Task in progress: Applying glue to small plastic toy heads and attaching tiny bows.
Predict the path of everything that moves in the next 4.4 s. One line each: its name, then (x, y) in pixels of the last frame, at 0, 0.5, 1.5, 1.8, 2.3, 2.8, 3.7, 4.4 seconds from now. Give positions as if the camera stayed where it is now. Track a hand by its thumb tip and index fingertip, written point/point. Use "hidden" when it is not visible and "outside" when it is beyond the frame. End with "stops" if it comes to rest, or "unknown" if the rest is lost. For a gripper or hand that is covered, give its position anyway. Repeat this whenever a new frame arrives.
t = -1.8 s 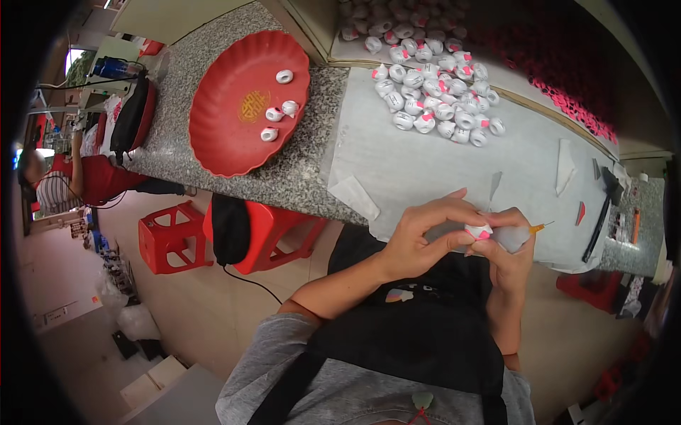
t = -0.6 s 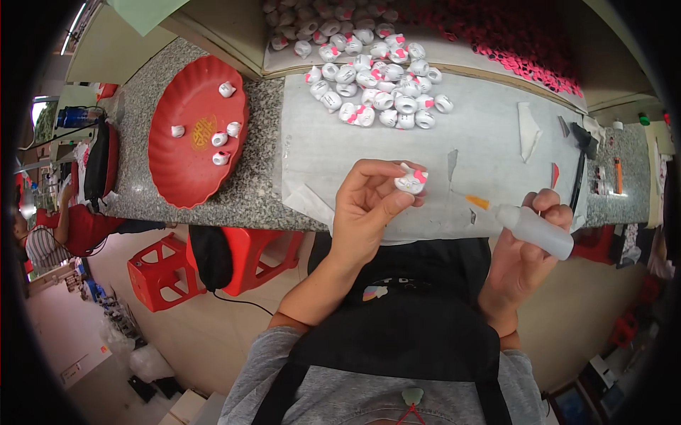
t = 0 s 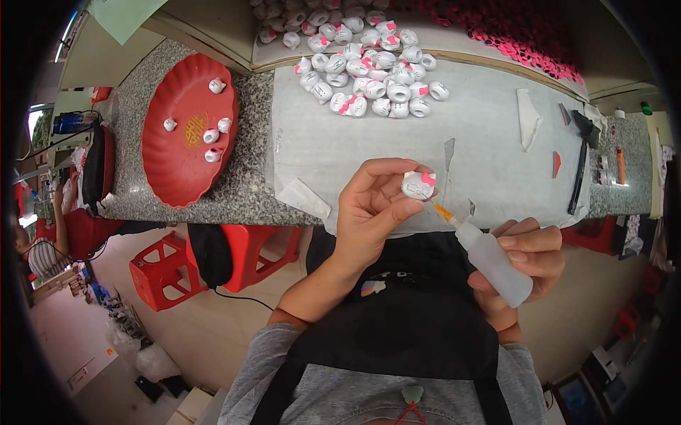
glue bottle with orange needle tip: (494, 265) (494, 263) (488, 264) (503, 229) outside (495, 109) (456, 198) (460, 202)
white toy cat head: (418, 184) (416, 185) (419, 186) (396, 170) (350, 159) (371, 159) (416, 193) (412, 199)
tiny pink bow piece: hidden hidden hidden hidden hidden (436, 111) (420, 203) (421, 208)
right hand: (465, 278)/(515, 258) (466, 277)/(517, 256) (455, 285)/(506, 258) (478, 242)/(523, 223) (423, 10)/outside (450, 113)/(453, 109) (416, 210)/(425, 172) (421, 213)/(424, 186)

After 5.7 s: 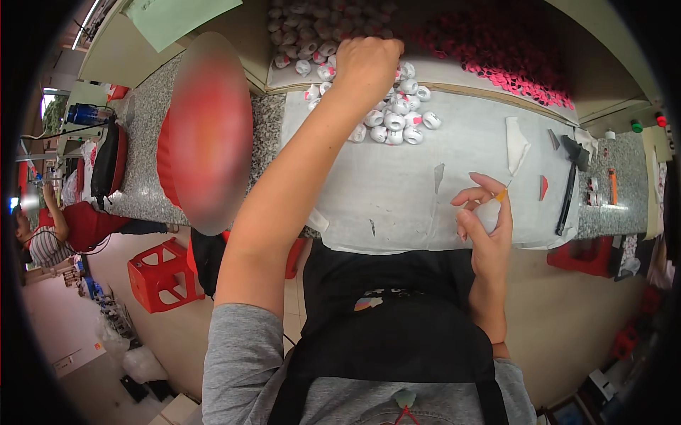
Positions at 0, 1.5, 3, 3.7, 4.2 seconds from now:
glue bottle with orange needle tip: (487, 214) (470, 259) (466, 265) (469, 254) (442, 37)
white toy cat head: hidden (405, 194) (409, 201) (405, 197) (348, 173)
left hand: (392, 61)/(391, 53) (404, 211)/(401, 175) (409, 221)/(411, 183) (403, 214)/(404, 183) (353, 190)/(341, 156)
right hand: (464, 213)/(474, 177) (440, 277)/(488, 253) (438, 278)/(483, 259) (446, 262)/(490, 245) (433, 54)/(434, 40)

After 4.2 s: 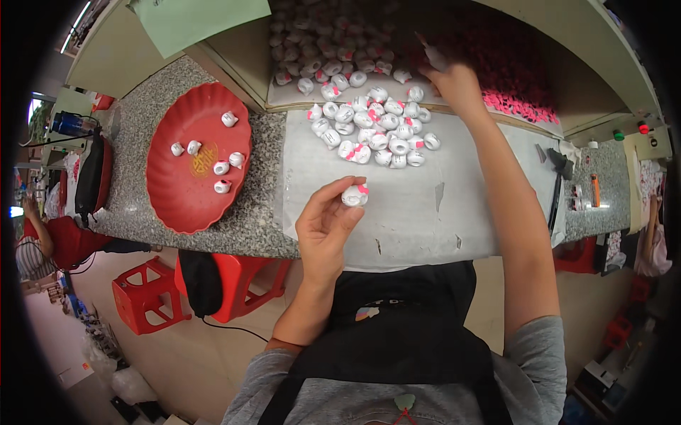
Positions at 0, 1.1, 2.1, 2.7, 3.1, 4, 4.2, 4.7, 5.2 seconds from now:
glue bottle with orange needle tip: (436, 57) (497, 161) (459, 231) (456, 238) (456, 238) (469, 227) (478, 227) (520, 235) (474, 284)
white toy cat head: (354, 195) (386, 202) (410, 222) (422, 238) (422, 234) (174, 159) stops
white toy cat head: hidden hidden hidden hidden hidden hidden hidden (402, 207) (405, 221)
tiny pink bow piece: hidden (453, 161) (413, 231) (425, 246) (423, 242) hidden hidden hidden hidden
left hand: (360, 212)/(347, 179) (393, 221)/(384, 188) (410, 239)/(409, 211) (415, 250)/(422, 227) (414, 246)/(421, 221) (393, 167)/(398, 144) (400, 157)/(402, 135) (403, 219)/(398, 188) (410, 240)/(398, 204)
right hand: (427, 73)/(427, 60) (463, 162)/(468, 157) (426, 237)/(434, 217) (423, 251)/(425, 229) (424, 246)/(425, 220) (447, 229)/(450, 192) (470, 236)/(477, 200) (515, 246)/(528, 225) (448, 299)/(493, 279)

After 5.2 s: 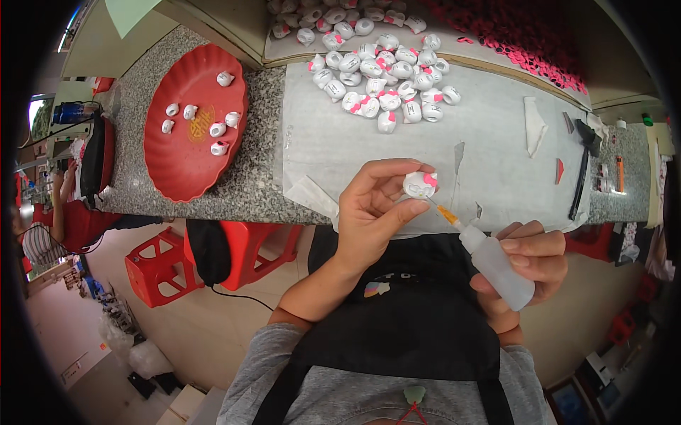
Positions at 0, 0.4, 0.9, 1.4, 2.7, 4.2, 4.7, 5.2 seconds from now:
glue bottle with orange needle tip: (497, 267) (494, 267) (498, 264) (495, 265) (472, 37) (491, 205) (483, 209) (483, 209)
white toy cat head: (420, 185) (422, 186) (424, 186) (427, 189) (374, 160) (437, 192) (443, 207) (442, 202)
tiny pink bow piece: hidden hidden hidden hidden hidden (433, 201) (442, 216) (440, 212)
right hand: (465, 282)/(519, 263) (460, 285)/(511, 264) (468, 278)/(518, 263) (463, 279)/(516, 261) (472, 44)/(474, 33) (452, 206)/(466, 186) (444, 220)/(451, 195) (446, 216)/(450, 189)

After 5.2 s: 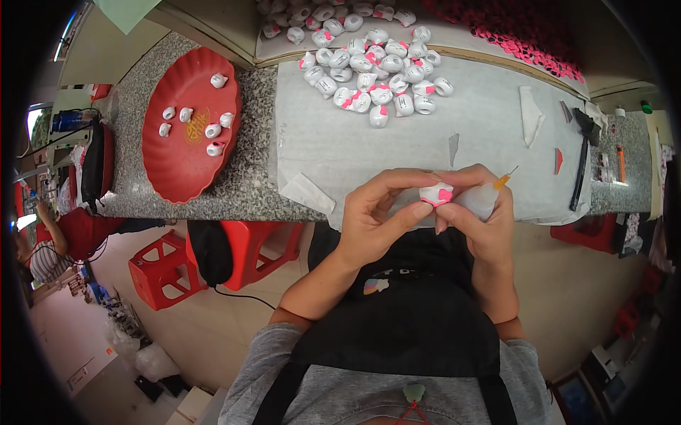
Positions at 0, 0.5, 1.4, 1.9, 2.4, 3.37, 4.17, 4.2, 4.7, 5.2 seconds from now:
glue bottle with orange needle tip: (479, 200) (480, 203) (460, 188) (541, 123) (478, 199) (544, 173) (524, 196) (531, 202) (495, 247) (493, 247)
white toy cat head: (436, 194) (440, 201) (416, 177) (411, 167) (420, 176) (188, 155) (217, 146) stops
white toy cat head: (378, 116) (378, 116) (378, 116) (378, 116) (378, 116) (378, 116) (407, 159) (410, 160) (413, 169) (415, 171)
tiny pink bow piece: (434, 204) (438, 211) (418, 185) (417, 176) (423, 183) (194, 159) hidden hidden hidden hidden
folded white tissue: (530, 115) (530, 115) (530, 115) (526, 108) (435, 178) (514, 139) stops
left hand: (423, 209)/(430, 180) (431, 218)/(434, 189) (411, 186)/(411, 164) (407, 176)/(406, 155) (426, 192)/(422, 161) (199, 154)/(185, 143) (410, 173)/(410, 148) (412, 176)/(412, 149) (419, 189)/(408, 148) unknown
right hand: (440, 208)/(444, 181) (442, 212)/(446, 188) (426, 192)/(424, 165) (536, 118)/(546, 110) (450, 183)/(455, 174) (523, 158)/(555, 127) (515, 213)/(531, 184) (516, 215)/(534, 187) (456, 263)/(509, 237) (449, 264)/(505, 240)

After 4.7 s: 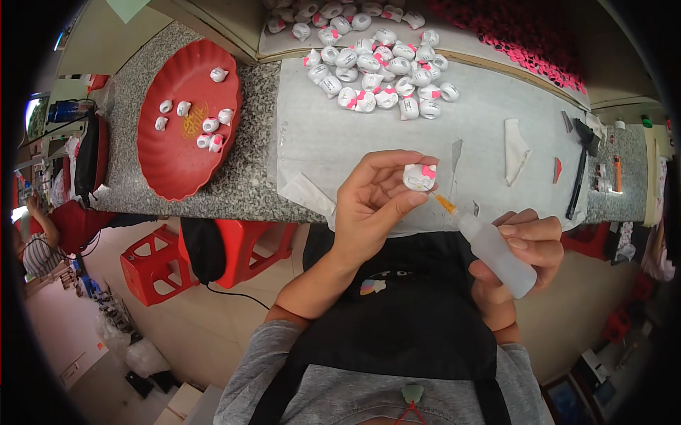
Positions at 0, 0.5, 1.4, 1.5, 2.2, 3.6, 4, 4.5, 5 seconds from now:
glue bottle with orange needle tip: (498, 256) (496, 256) (498, 258) (495, 256) (497, 254) (476, 14) (464, 14) (484, 20) (491, 177)
white toy cat head: (419, 176) (421, 178) (425, 180) (426, 181) (424, 179) hidden (396, 164) (405, 164) (419, 159)
right hand: (459, 271)/(511, 246) (451, 271)/(507, 250) (468, 269)/(516, 249) (465, 267)/(515, 248) (464, 265)/(515, 244) (470, 20)/(477, 8) (463, 26)/(463, 6) (479, 30)/(480, 17) (455, 181)/(460, 176)

